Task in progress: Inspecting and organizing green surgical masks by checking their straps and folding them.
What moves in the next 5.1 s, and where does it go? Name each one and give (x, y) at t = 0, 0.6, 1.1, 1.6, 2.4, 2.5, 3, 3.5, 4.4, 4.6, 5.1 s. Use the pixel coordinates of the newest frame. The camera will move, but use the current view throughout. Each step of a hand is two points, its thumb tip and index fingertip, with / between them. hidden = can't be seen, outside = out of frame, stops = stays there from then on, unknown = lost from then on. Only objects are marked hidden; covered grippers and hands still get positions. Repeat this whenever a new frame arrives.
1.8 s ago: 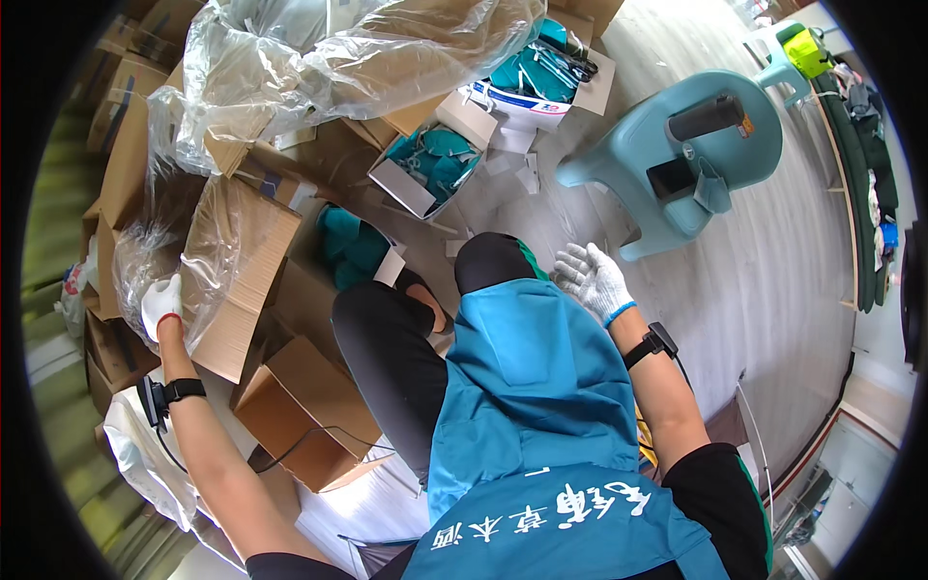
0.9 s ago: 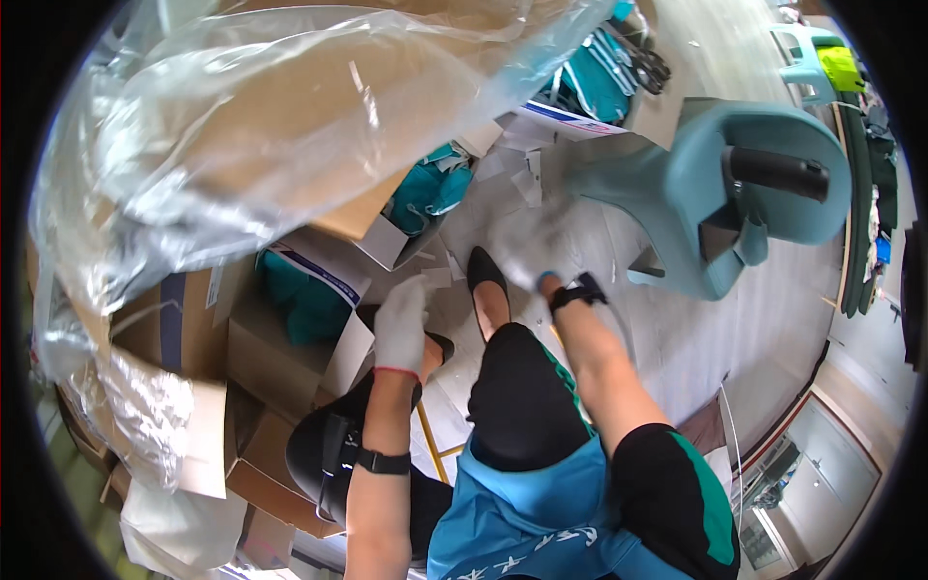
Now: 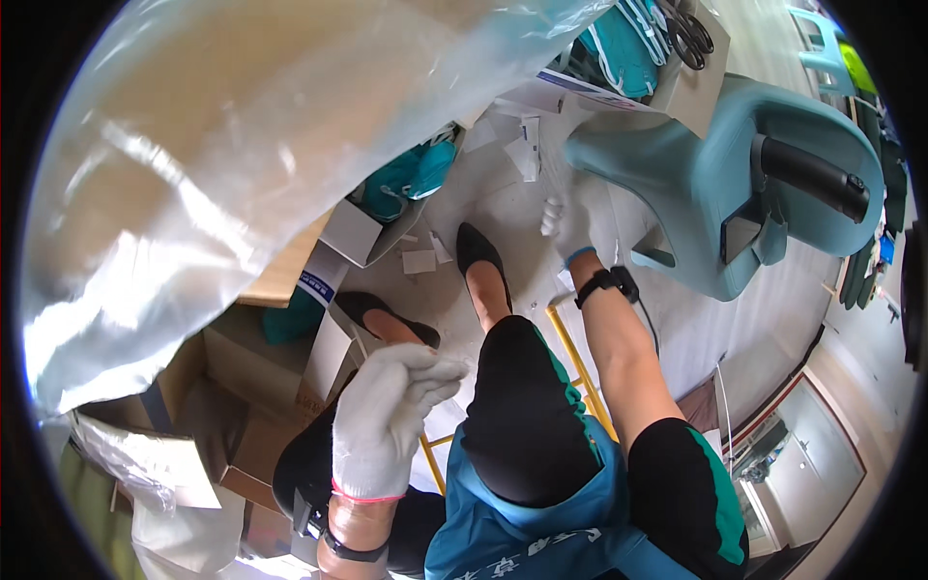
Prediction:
teal folded face mask: hidden hidden hidden hidden hidden hidden (425, 171) (399, 171) (433, 215) (427, 451) outside
teal folded face mask: hidden hidden hidden hidden hidden hidden hidden hidden (471, 259) (500, 425) (636, 576)
left hand: (388, 365)/(424, 357) (408, 393)/(440, 388) (415, 399)/(462, 398) (413, 417)/(452, 407) (410, 417)/(451, 401) (411, 418)/(454, 401) (398, 407)/(440, 398) (386, 399)/(430, 392) (359, 401)/(343, 369) (372, 484)/(292, 426) outside
right hand: (558, 187)/(550, 205) (566, 205)/(561, 208) (594, 202)/(602, 190) (558, 202)/(542, 191) (498, 188)/(490, 207) (499, 212)/(505, 200) (456, 160)/(449, 151) (411, 161)/(388, 153) (489, 234)/(496, 211) (535, 434)/(537, 399) (685, 579)/(696, 568)

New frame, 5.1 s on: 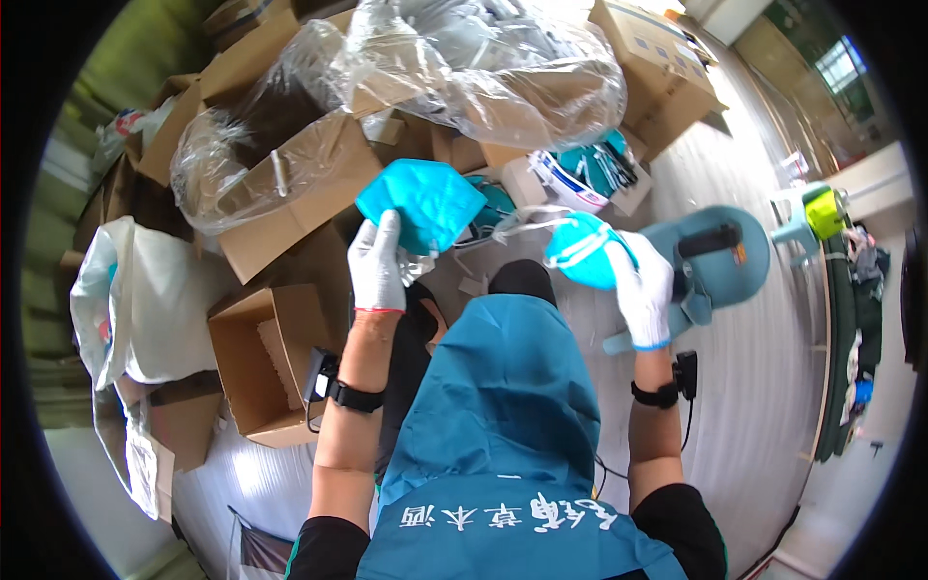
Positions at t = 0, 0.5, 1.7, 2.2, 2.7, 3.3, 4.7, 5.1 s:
teal folded face mask: (422, 203) (393, 226) (502, 272) (458, 260) (478, 307) (512, 338) (511, 329) (526, 320)
teal folded face mask: (589, 249) (594, 252) (547, 261) (495, 246) (491, 299) (516, 334) (515, 327) (530, 318)
left hand: (388, 213)/(403, 213) (385, 246)/(388, 234) (518, 299)/(511, 269) (460, 268)/(472, 266) (493, 308)/(492, 300) (523, 359)/(516, 385) (452, 343)/(452, 387) (409, 383)/(407, 419)
right hand: (616, 249)/(616, 237) (623, 285)/(621, 287) (553, 272)/(567, 247) (516, 299)/(516, 318) (532, 273)/(529, 269) (510, 280)/(511, 276) (523, 295)/(524, 291) (532, 290)/(537, 289)

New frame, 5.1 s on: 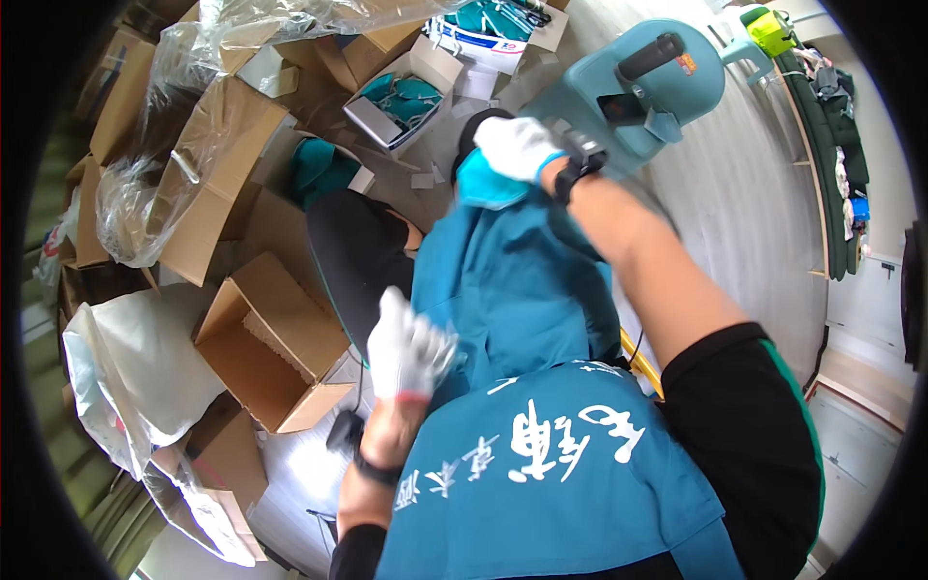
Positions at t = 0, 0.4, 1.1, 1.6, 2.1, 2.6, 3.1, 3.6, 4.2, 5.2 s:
teal folded face mask: (489, 181) (501, 179) (480, 186) (479, 177) (473, 204) (484, 201) (480, 199) (485, 200) (442, 169) hidden
teal folded face mask: (492, 178) (504, 180) (485, 186) (484, 175) (476, 204) (487, 201) (482, 202) (488, 202) (448, 169) hidden
left hand: (383, 287)/(395, 326) (337, 279)/(359, 278) (521, 216)/(493, 193) (472, 214)/(474, 202) (452, 172)/(445, 176) (459, 154)/(447, 178) (453, 150)/(445, 171) (460, 156)/(458, 170) (382, 158)/(406, 152) (318, 233)/(334, 224)
right hand: (482, 149)/(487, 147) (497, 134)/(493, 130) (531, 124)/(512, 127) (555, 167)/(543, 169) (512, 144)/(496, 154) (515, 139)/(499, 144) (515, 222)/(515, 244) (562, 248)/(560, 275) (472, 209)/(480, 167) (374, 147)/(354, 151)

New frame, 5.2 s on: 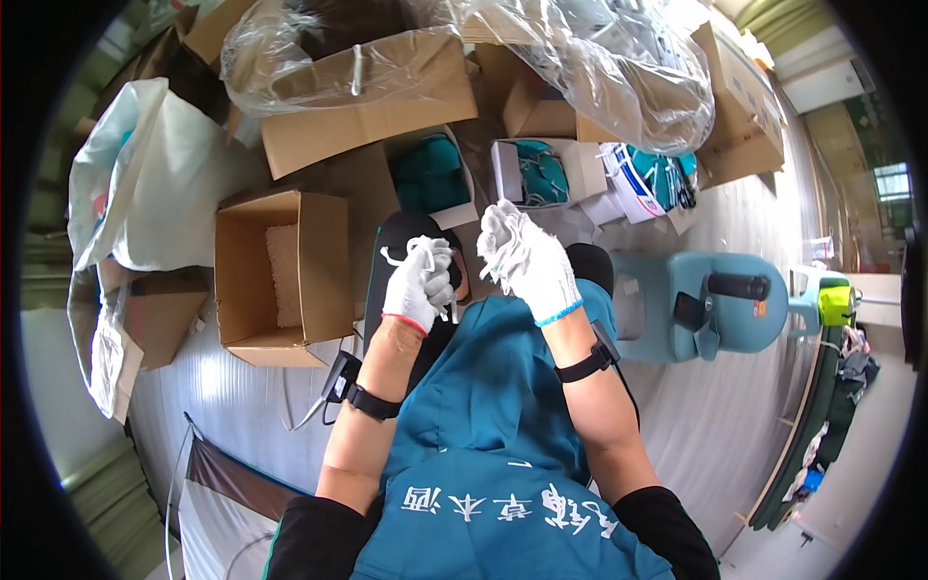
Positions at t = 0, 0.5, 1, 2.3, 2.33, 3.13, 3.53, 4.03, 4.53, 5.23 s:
bunch of white mask straps: (500, 258) (521, 270) (523, 275) (534, 348) (534, 349) (603, 343) (565, 327) (576, 359) (592, 358) (501, 342)
left hand: (425, 240)/(442, 244) (477, 275)/(487, 283) (519, 295)/(520, 290) (520, 333)/(521, 342) (522, 337)/(524, 347) (471, 310)/(484, 317) (560, 317)/(547, 347) (557, 362)/(544, 388) (506, 336)/(518, 348) (484, 288)/(532, 319)
right hand: (524, 214)/(506, 202) (560, 230)/(539, 210) (553, 252)/(529, 238) (563, 304)/(545, 303) (561, 306)/(543, 306) (633, 299)/(618, 307) (581, 309)/(571, 307) (627, 291)/(621, 316) (621, 300)/(603, 309) (498, 352)/(511, 342)

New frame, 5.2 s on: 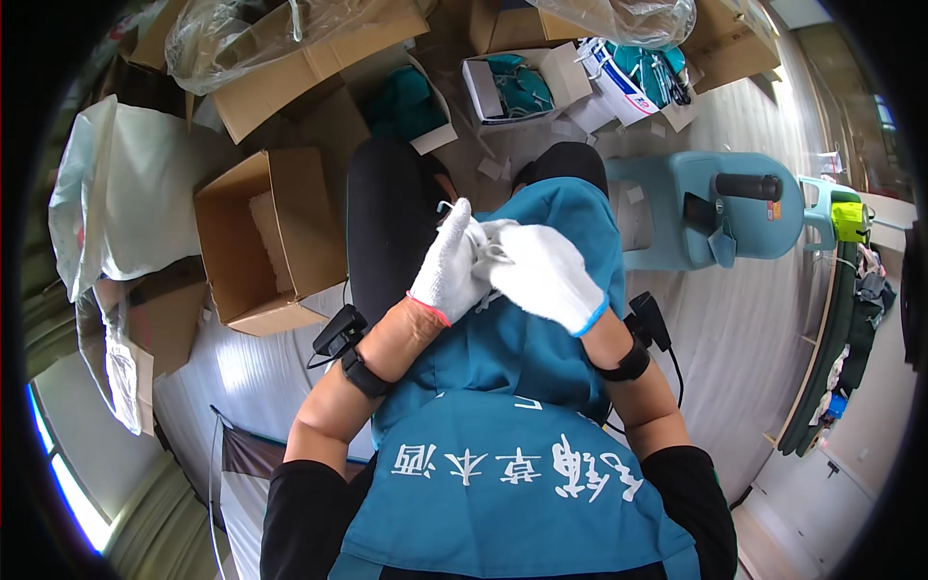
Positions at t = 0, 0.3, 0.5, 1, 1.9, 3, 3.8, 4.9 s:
bunch of white mask straps: (486, 254) (523, 245) (531, 240) (528, 234) (523, 258) (643, 257) (514, 163) hidden
left hand: (455, 196)/(517, 223) (463, 199)/(517, 224) (490, 218)/(518, 243) (529, 246)/(525, 264) (507, 309)/(511, 308) (217, 252)/(239, 257) (520, 185)/(496, 156) (299, 64)/(311, 66)
right hand: (484, 265)/(499, 254) (537, 231)/(532, 236) (544, 239)/(534, 217) (537, 240)/(530, 227) (500, 294)/(519, 293) (677, 186)/(685, 229) (545, 191)/(511, 165) (587, 219)/(567, 223)

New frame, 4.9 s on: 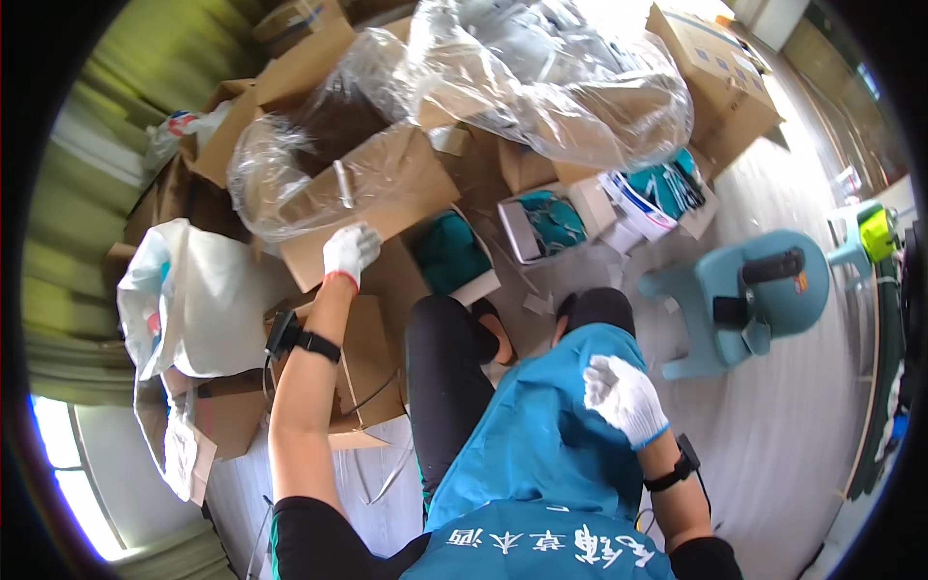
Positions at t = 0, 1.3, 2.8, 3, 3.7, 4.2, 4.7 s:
teal folded face mask: hidden (555, 244) (474, 247) (469, 258) (514, 259) (570, 324) (520, 304)
teal folded face mask: hidden (558, 248) (572, 314) (602, 335) (603, 346) (580, 316) (546, 298)
left hand: (351, 227)/(362, 227) (440, 294)/(448, 284) (457, 268)/(470, 264) (447, 277)/(459, 271) (491, 293)/(497, 279) (543, 350)/(553, 330) (501, 308)/(507, 291)
right hand: (610, 357)/(593, 364) (543, 221)/(557, 220) (603, 304)/(598, 290) (638, 311)/(632, 301) (635, 309)/(622, 275) (596, 293)/(599, 301) (612, 288)/(591, 285)

